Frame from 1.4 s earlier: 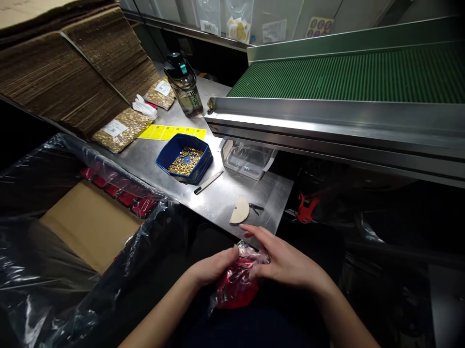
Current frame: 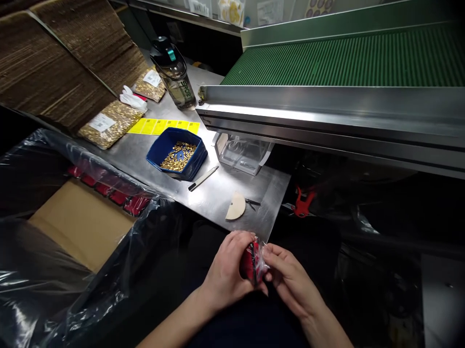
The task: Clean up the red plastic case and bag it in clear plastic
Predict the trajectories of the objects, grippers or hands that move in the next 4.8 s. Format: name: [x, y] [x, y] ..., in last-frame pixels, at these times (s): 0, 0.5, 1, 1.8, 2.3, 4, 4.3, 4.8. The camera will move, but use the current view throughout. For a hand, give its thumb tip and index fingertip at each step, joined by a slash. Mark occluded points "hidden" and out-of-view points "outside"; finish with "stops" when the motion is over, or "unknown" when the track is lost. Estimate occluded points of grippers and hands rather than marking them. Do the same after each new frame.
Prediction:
red plastic case in clear bag: [253, 262] [250, 262] [248, 264] [247, 265] [240, 286] [242, 269] [242, 267] [228, 296]
left hand: [266, 285]/[258, 241] [267, 287]/[252, 241] [266, 305]/[252, 243] [232, 245]/[252, 247] [214, 242]/[235, 247] [261, 303]/[245, 246] [258, 309]/[243, 242] [240, 307]/[241, 285]
right hand: [261, 252]/[260, 259] [261, 258]/[256, 256] [265, 267]/[256, 269] [256, 301]/[269, 313] [258, 257]/[257, 276] [247, 287]/[246, 295] [241, 279]/[244, 289] [229, 288]/[239, 295]

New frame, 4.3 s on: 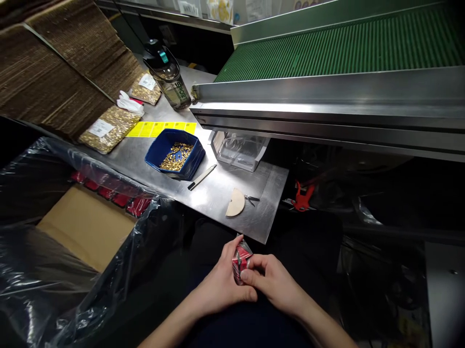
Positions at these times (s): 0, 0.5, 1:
red plastic case in clear bag: [242, 261] [228, 289] [213, 281]
left hand: [259, 301]/[243, 237] [240, 299]/[241, 278] [224, 293]/[219, 282]
right hand: [240, 272]/[244, 282] [229, 281]/[240, 288] [215, 279]/[221, 287]

